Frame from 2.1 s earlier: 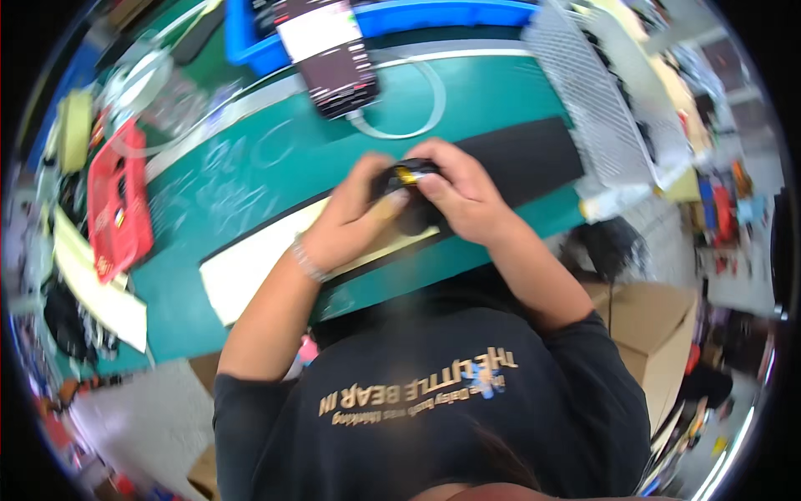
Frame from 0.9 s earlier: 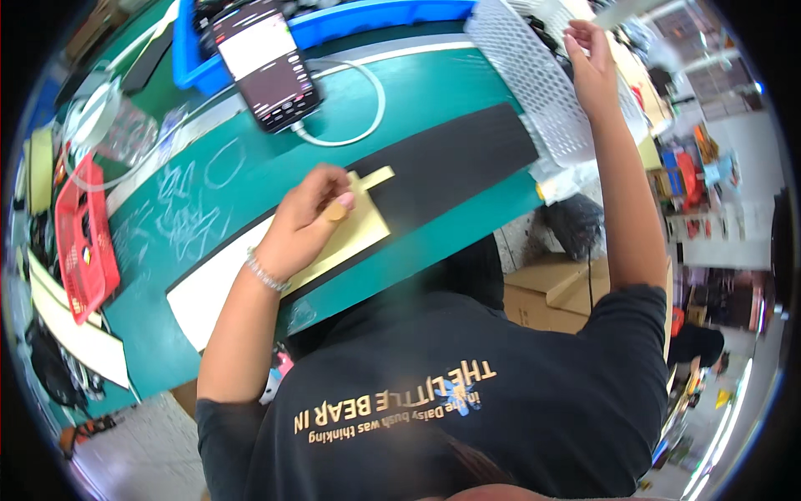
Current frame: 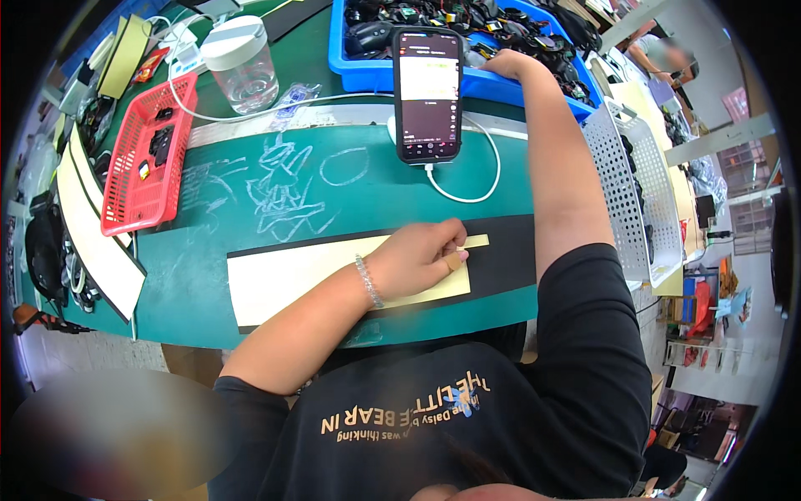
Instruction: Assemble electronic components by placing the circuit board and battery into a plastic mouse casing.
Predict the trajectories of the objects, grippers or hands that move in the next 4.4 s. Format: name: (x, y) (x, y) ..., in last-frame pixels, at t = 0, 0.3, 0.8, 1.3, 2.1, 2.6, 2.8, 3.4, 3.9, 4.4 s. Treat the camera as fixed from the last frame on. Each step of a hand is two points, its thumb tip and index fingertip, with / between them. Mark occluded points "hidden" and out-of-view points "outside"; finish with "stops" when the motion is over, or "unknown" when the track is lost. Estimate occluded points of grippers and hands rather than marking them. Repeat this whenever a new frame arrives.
black mouse casing with circuit board and battery: hidden (513, 46) (497, 202) (479, 235) (477, 227) (465, 233) (466, 230) (473, 243) (480, 260) (482, 264)
left hand: (466, 256)/(455, 248) (470, 253)/(458, 247) (468, 250)/(473, 223) (468, 258)/(466, 243) (461, 264)/(455, 244) (453, 255)/(460, 229) (458, 252)/(456, 228) (469, 265)/(461, 245) (468, 277)/(468, 257) (467, 268)/(471, 254)
right hand: (475, 70)/(493, 62) (504, 45)/(510, 39) (516, 174)/(511, 163) (501, 213)/(500, 203) (491, 223)/(506, 195) (478, 227)/(473, 218) (485, 224)/(482, 210) (479, 217)/(471, 222) (479, 208)/(478, 225) (460, 233)/(455, 239)

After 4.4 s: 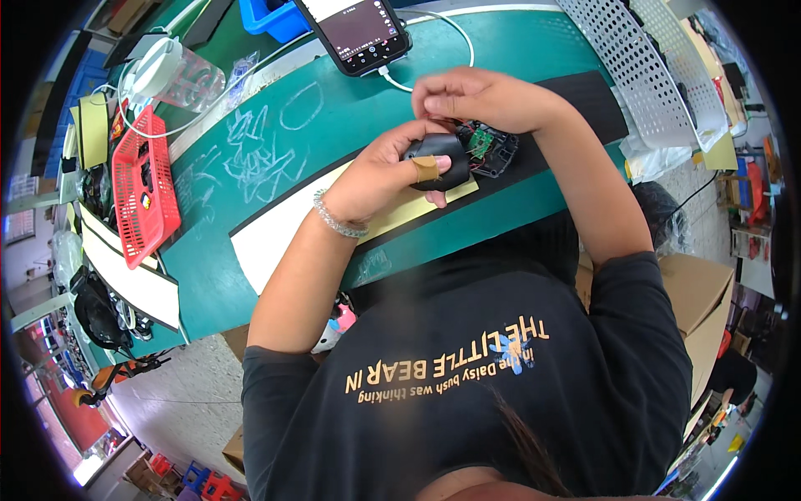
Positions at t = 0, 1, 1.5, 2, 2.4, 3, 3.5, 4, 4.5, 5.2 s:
black mouse casing with circuit board and battery: (473, 153) (443, 101) (442, 115) (404, 106) (393, 102) (399, 106) (412, 115) (418, 118) (426, 121) (430, 119)
left hand: (452, 162)/(458, 146) (435, 130)/(430, 107) (443, 149)/(444, 125) (415, 112)/(425, 109) (392, 100)/(394, 88) (397, 102)/(403, 90) (416, 120)/(421, 105) (422, 126)/(423, 107) (428, 135)/(432, 115) (430, 138)/(435, 121)
right hand: (430, 125)/(434, 135) (464, 90)/(454, 79) (463, 99)/(451, 78) (434, 109)/(426, 98) (438, 114)/(430, 108) (433, 120)/(423, 117) (439, 108)/(441, 99) (443, 104)/(445, 99) (445, 112)/(436, 107) (443, 106)/(440, 103)

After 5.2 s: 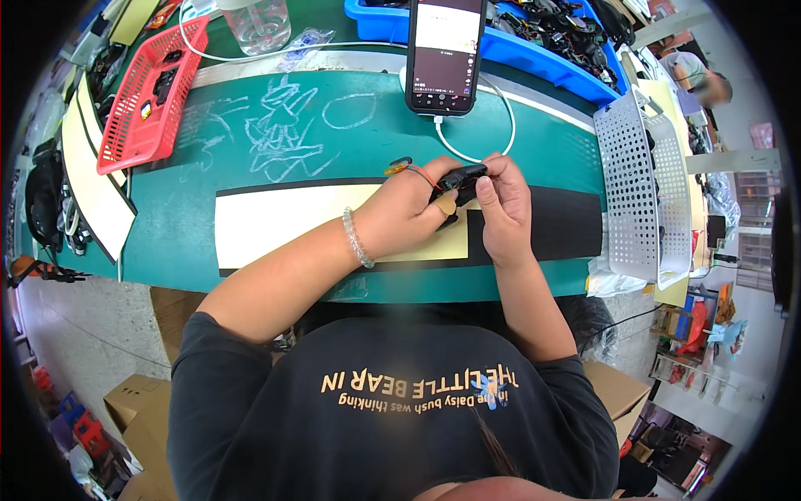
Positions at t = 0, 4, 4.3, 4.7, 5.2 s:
left hand: (452, 199)/(461, 185) (459, 191)/(467, 173) (448, 193)/(457, 179) (451, 186)/(457, 170) (449, 187)/(457, 169)
right hand: (478, 178)/(475, 174) (687, 318)/(621, 409) unknown

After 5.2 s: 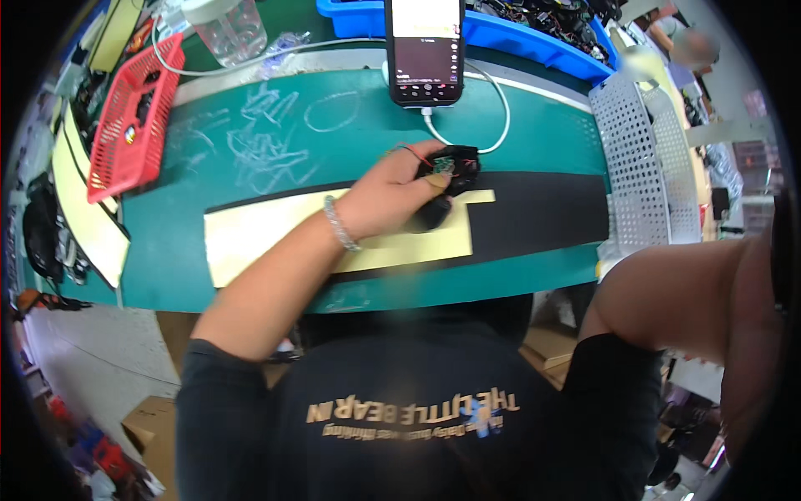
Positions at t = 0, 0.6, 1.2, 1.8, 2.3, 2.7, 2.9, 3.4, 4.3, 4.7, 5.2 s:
black mouse casing with circuit board and battery: (451, 174) (442, 156) (440, 154) (432, 149) (442, 159) (434, 153) (433, 155) (467, 236) (470, 236) (481, 241) (445, 185)
left hand: (447, 178)/(454, 159) (442, 159)/(445, 137) (437, 167)/(437, 152) (431, 154)/(427, 143) (441, 166)/(442, 152) (431, 167)/(430, 150) (433, 167)/(431, 149) (470, 236)/(484, 229) (454, 243)/(471, 221) (446, 259)/(485, 233) (444, 187)/(460, 158)
right hand: (754, 268)/(767, 217) (497, 140)/(492, 119) (455, 152)/(470, 145) (449, 148)/(461, 140) (471, 143)/(459, 154) (445, 150)/(460, 144) (447, 151)/(462, 144) (461, 175)/(432, 187) (522, 170)/(502, 158) (504, 201)/(481, 197) (490, 226)/(490, 197)

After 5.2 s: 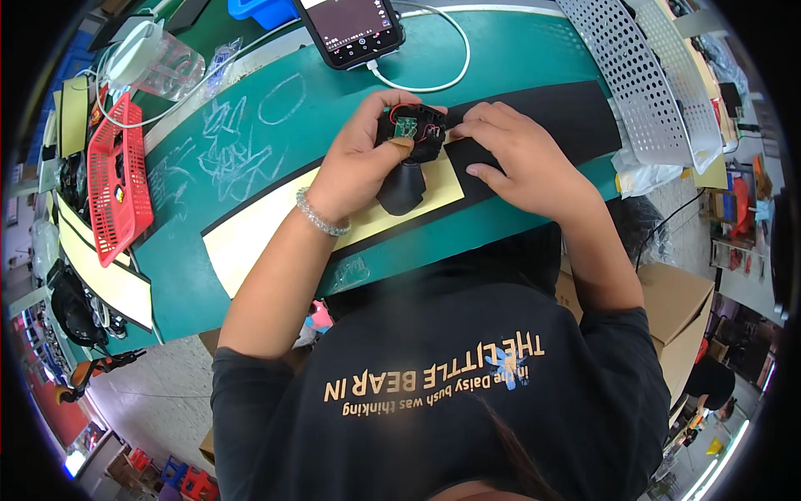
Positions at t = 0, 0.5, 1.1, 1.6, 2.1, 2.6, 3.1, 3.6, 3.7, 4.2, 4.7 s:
black mouse casing with circuit board and battery: (412, 138) (403, 131) (399, 126) (405, 128) (413, 111) (433, 140) (460, 180) (464, 181) (463, 180) (472, 168) (482, 171)
small black adhesive foam pad: (466, 142) (466, 142) (450, 133) (558, 49) (538, 61) (507, 82) (450, 124) (436, 142) (434, 142) (442, 156) (448, 163)
left hand: (411, 139)/(419, 105) (404, 127)/(411, 93) (401, 122)/(404, 89) (404, 129)/(415, 91) (408, 123)/(416, 100) (414, 136)/(416, 96) (444, 197)/(470, 156) (443, 201)/(472, 165) (439, 200)/(473, 163) (454, 207)/(478, 179) (451, 212)/(476, 187)
right hand: (478, 166)/(467, 135) (470, 146)/(469, 131) (451, 130)/(452, 122) (565, 42)/(553, 40) (350, 205)/(341, 195) (379, 189)/(360, 179) (462, 113)/(464, 109) (446, 120)/(450, 119) (447, 124)/(450, 119) (446, 141)/(441, 135) (457, 148)/(461, 146)

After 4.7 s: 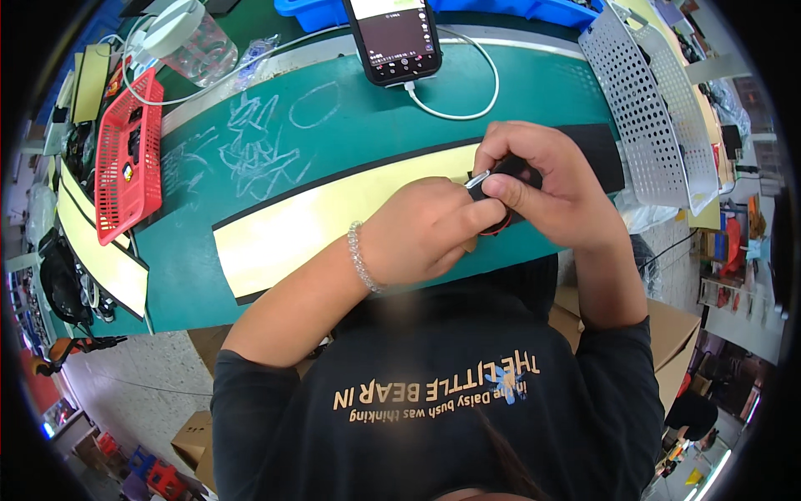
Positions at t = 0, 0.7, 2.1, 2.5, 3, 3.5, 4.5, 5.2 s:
black mouse casing with circuit board and battery: (506, 200) (511, 224) (509, 233) (510, 222) (500, 237) (502, 194) (441, 167) (450, 178)
small black adhesive foam pad: (482, 190) (504, 227) (498, 242) (496, 240) (492, 245) (504, 182) hidden hidden
left hand: (468, 236)/(499, 215) (486, 251)/(508, 243) (482, 256)/(512, 257) (481, 253)/(509, 254) (480, 261)/(500, 265) (469, 233)/(494, 219) (443, 169)/(441, 139) (450, 181)/(464, 150)
right hand: (490, 178)/(492, 176) (524, 205)/(498, 216) (498, 228)/(485, 238) (502, 234)/(499, 227) (501, 254)/(493, 237) (514, 192)/(507, 171) (499, 163)/(483, 142) (459, 135)/(460, 127)

